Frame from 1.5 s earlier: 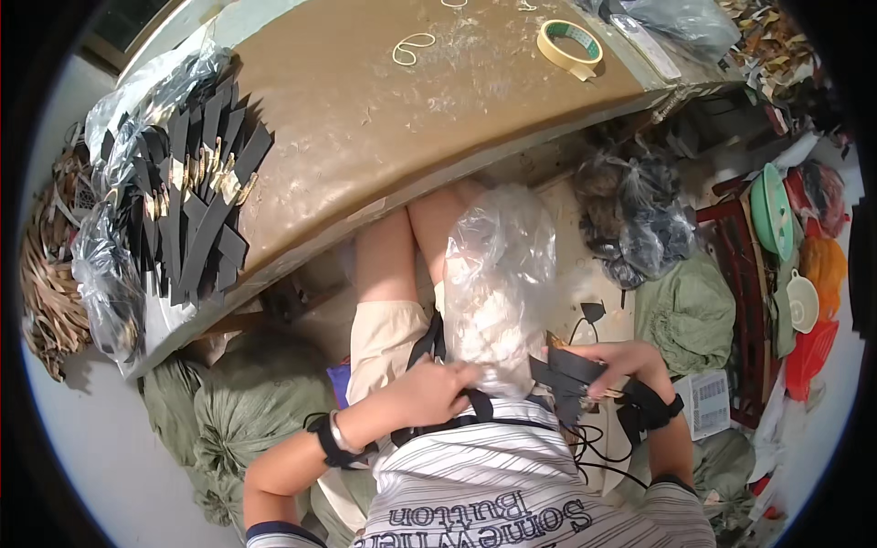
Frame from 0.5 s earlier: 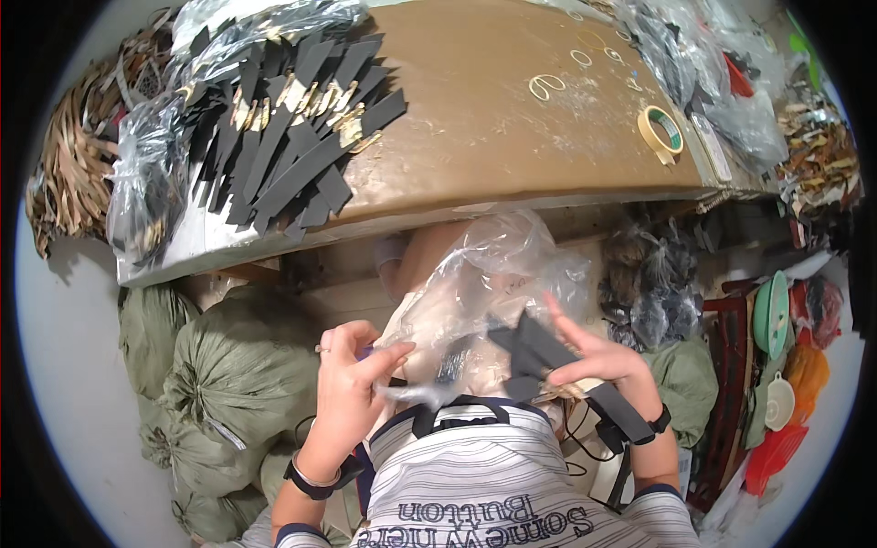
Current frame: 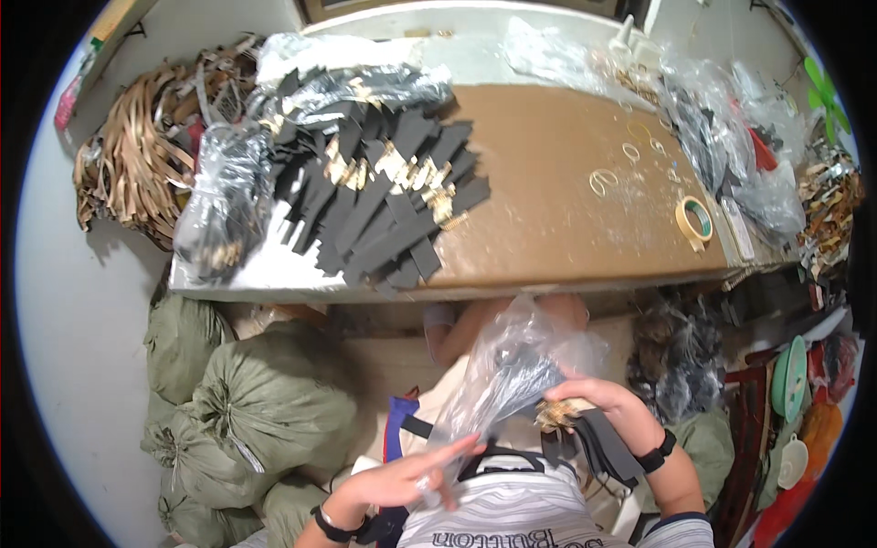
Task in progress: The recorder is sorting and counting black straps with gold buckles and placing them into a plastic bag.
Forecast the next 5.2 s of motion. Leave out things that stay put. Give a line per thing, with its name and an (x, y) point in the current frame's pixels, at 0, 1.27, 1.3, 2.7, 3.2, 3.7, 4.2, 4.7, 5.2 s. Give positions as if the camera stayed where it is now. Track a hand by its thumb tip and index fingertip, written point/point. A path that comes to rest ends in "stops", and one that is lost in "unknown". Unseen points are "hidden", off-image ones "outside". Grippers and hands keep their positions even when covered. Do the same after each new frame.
clear plastic bag: (510, 373) (471, 380) stops
bunch of black straps with gold buckles: (562, 411) (523, 407) (523, 407) (523, 407) (523, 407) (523, 407) (523, 407) (523, 407) hidden
bunch of black straps with gold buckles: hidden hidden hidden (524, 291) (528, 304) (503, 305) (500, 298) (502, 309) (525, 308)
bunch of black straps with gold buckles: hidden hidden hidden (462, 212) (493, 225) (482, 227) stops
left hand: (434, 474)/(475, 437) (390, 188)/(366, 181) (393, 193)/(368, 183) (444, 218)/(438, 199) (485, 250)/(483, 230) (384, 187)/(371, 175) (409, 224)/(384, 197) (427, 252)/(414, 253) (419, 219)/(407, 202)
right hand: (547, 398)/(537, 371) (470, 284)/(455, 264) (458, 268)/(441, 243) (520, 288)/(512, 264) (518, 306)/(515, 270) (509, 291)/(490, 281) (504, 273)/(511, 236) (516, 281)/(493, 270) (544, 280)/(534, 253)

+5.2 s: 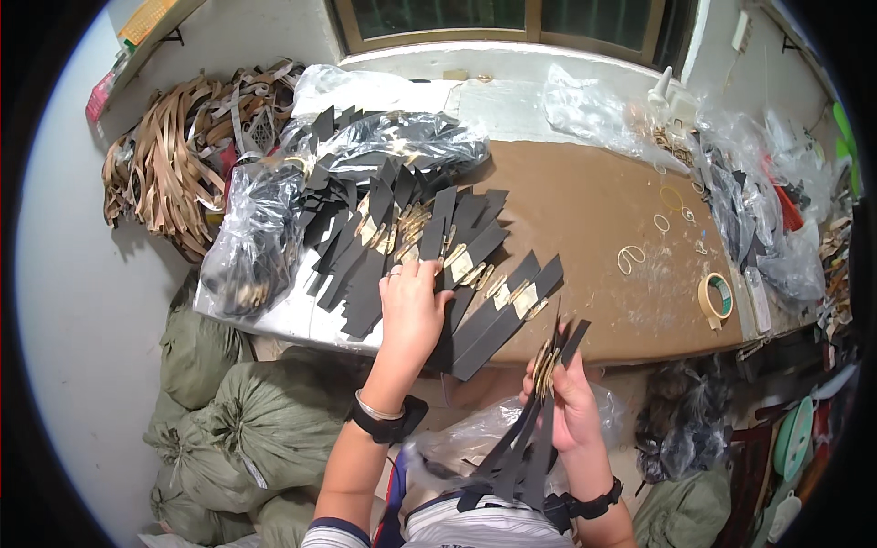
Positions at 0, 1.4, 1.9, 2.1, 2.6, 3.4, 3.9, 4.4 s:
bunch of black straps with gold buckles: (541, 386) (524, 391) (563, 405) (554, 407) (556, 413) (558, 400) (553, 401) (535, 400)
left hand: (450, 290)/(440, 273) (491, 384)/(489, 369) (433, 271)/(420, 264) (451, 295)/(436, 288) (413, 281)/(418, 279) (446, 277)/(427, 263) (444, 278)/(423, 259) (467, 339)/(455, 309)
right hand: (563, 364)/(557, 332) (558, 371)/(550, 346) (593, 379)/(565, 348) (578, 385)/(547, 361) (580, 388)/(556, 373) (587, 381)/(573, 358) (579, 384)/(567, 355) (565, 379)/(539, 356)

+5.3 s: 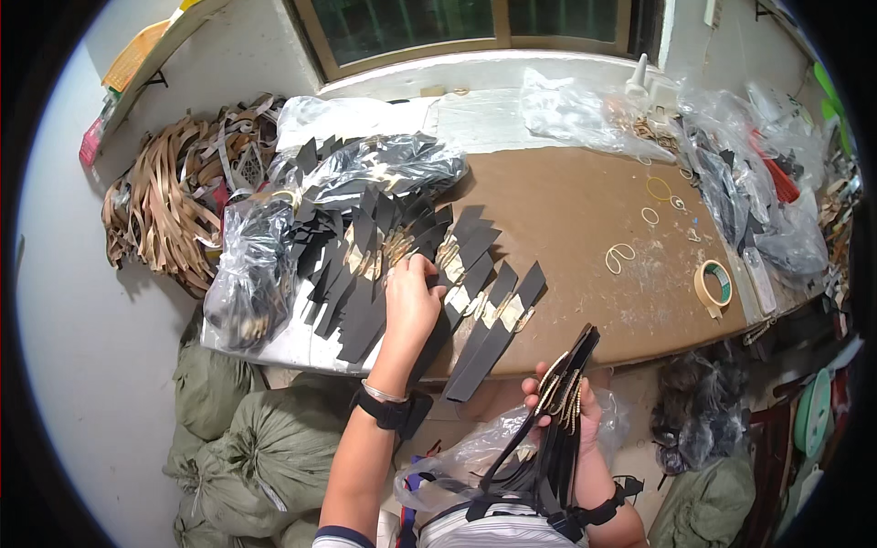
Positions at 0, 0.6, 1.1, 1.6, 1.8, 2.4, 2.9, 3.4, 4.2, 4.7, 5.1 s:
clear plastic bag: (486, 452) (486, 452) (486, 452) (486, 452) (486, 452) (486, 452) (486, 452) (529, 438) (446, 461) stops
bunch of black straps with gold buckles: (559, 400) (554, 406) (541, 410) (564, 397) (580, 403) (561, 422) (586, 442) (538, 488) (505, 464) stops
bunch of black straps with gold buckles: (499, 322) (499, 322) (499, 322) (499, 322) (499, 322) (499, 322) (499, 322) (499, 322) (518, 324) (529, 381) (483, 383)
left hand: (440, 290)/(428, 270) (429, 276)/(422, 266) (402, 310)/(410, 302) (462, 323)/(457, 322) (428, 295)/(414, 286) (441, 291)/(428, 275) (524, 471)/(542, 436) (460, 515)/(471, 507) (514, 353)/(494, 340) (461, 320)/(444, 307) (403, 316)/(392, 305)
right hand: (592, 377)/(538, 360) (584, 376)/(542, 371) (578, 383)/(529, 375) (604, 365)/(560, 357) (626, 377)/(577, 368) (608, 391)/(552, 370) (642, 409)/(598, 385) (561, 457)/(542, 457) (547, 377)/(528, 374) (547, 368)/(534, 363) (492, 366)/(474, 351)

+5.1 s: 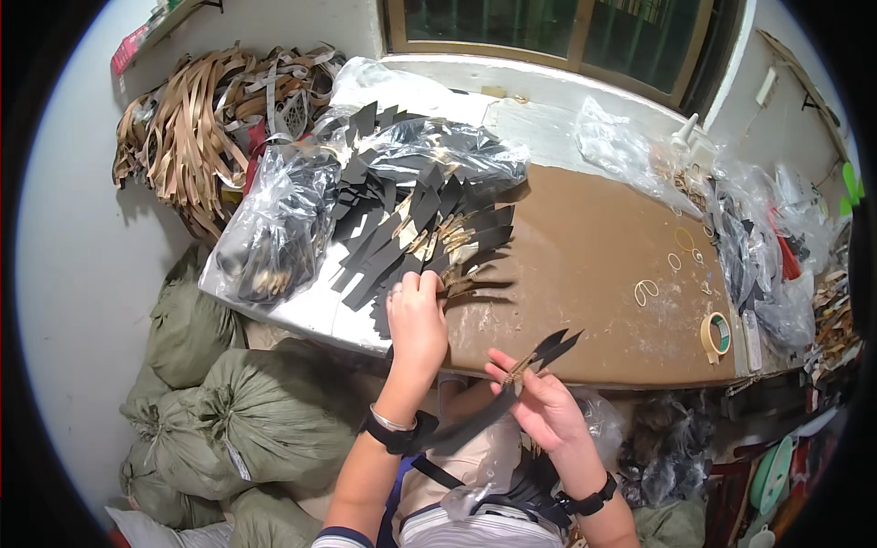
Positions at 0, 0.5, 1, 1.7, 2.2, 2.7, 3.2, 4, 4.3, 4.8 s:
bunch of black straps with gold buckles: (514, 384) (538, 357) (524, 367) (542, 381) (540, 387) (513, 386) (552, 379) (540, 374) (561, 392) (540, 388)
left hand: (441, 304)/(436, 290) (450, 272)/(443, 249) (482, 309)/(474, 300) (404, 288)/(382, 265) (400, 276)/(388, 279) (440, 302)/(430, 281) (418, 272)/(398, 260) (484, 334)/(481, 325) (441, 282)/(429, 267) (499, 375)/(492, 367)
right hand: (530, 368)/(509, 351) (557, 347)/(544, 331) (548, 356)/(534, 332) (573, 367)/(551, 355) (567, 374)/(546, 352) (540, 373)/(518, 352) (583, 361)/(554, 347) (575, 360)/(546, 341) (593, 370)/(564, 342) (575, 359)/(529, 348)

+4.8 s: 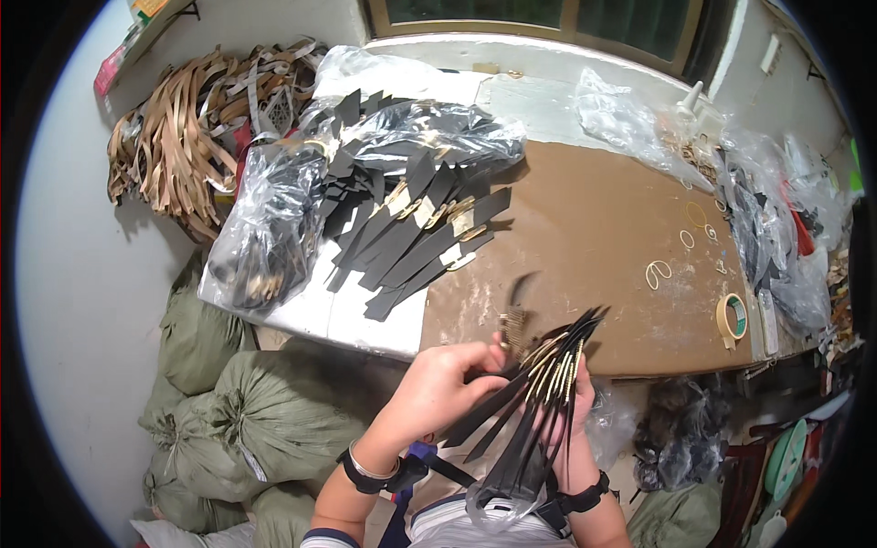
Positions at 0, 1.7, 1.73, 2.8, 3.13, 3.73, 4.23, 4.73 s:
bunch of black straps with gold buckles: (548, 384) (571, 393) (575, 389) (577, 415) (544, 420) (566, 409) (554, 412) (549, 412)
left hand: (501, 374)/(494, 366) (431, 274)/(420, 270) (432, 277)/(423, 275) (435, 294)/(425, 289) (461, 342)/(451, 320) (365, 235)/(359, 227) (381, 277)/(388, 252) (375, 236)/(374, 213)
right hand: (584, 353)/(535, 342) (610, 362)/(550, 342) (609, 361)/(548, 343) (622, 391)/(553, 363) (595, 389)/(517, 371) (615, 390)/(560, 347) (603, 394)/(543, 363) (597, 397)/(533, 370)

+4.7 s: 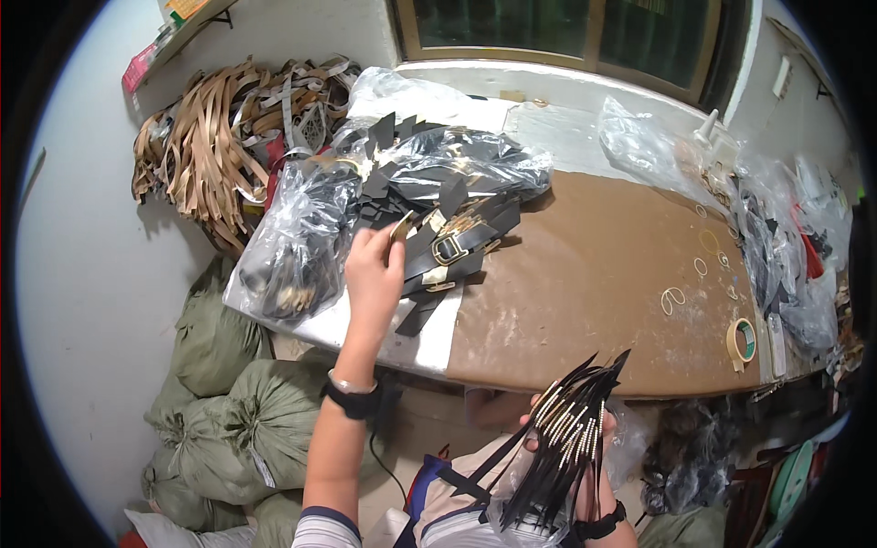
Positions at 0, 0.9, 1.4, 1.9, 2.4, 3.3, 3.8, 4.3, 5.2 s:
bunch of black straps with gold buckles: (567, 427) (567, 417) (587, 424) (576, 426) (596, 423) (588, 400) (598, 405) (586, 393) (594, 403)
left hand: (409, 255)/(409, 233) (510, 388)/(508, 372) (440, 301)/(429, 289) (436, 279)/(443, 243) (465, 320)/(459, 299) (550, 371)/(549, 352) (451, 265)/(439, 250) (513, 352)/(512, 334) (527, 372)/(534, 360)
right hand: (613, 414)/(554, 388) (619, 408)/(557, 368) (639, 406)/(575, 380) (620, 397)/(561, 389) (640, 403)/(579, 385) (625, 369)/(575, 355) (637, 377)/(591, 356) (564, 370)/(549, 364) (603, 374)/(562, 364)

